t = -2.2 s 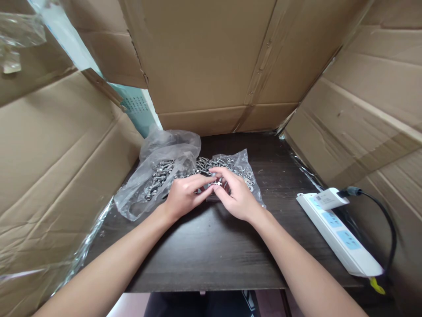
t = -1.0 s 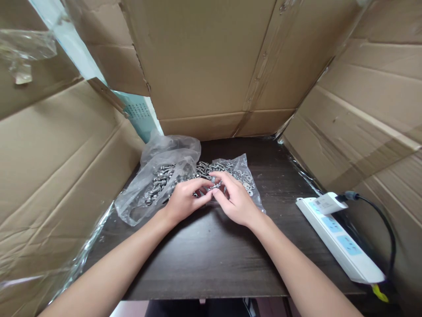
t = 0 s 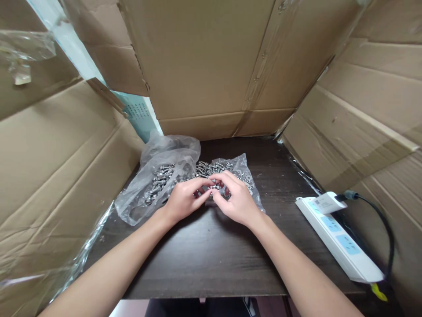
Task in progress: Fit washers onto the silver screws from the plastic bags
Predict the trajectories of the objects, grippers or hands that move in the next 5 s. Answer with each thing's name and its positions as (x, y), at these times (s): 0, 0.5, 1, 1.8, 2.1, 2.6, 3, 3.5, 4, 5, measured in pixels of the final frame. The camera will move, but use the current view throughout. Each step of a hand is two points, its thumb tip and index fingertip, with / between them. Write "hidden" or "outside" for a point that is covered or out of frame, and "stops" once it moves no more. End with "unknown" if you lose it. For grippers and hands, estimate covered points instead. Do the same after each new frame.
right hand: (216, 190)/(208, 183) (215, 190)/(209, 180) (218, 191)/(210, 180) (217, 192)/(211, 174) (217, 188)/(211, 173) (216, 191)/(210, 174) (213, 189)/(209, 175) (215, 186)/(209, 180) stops

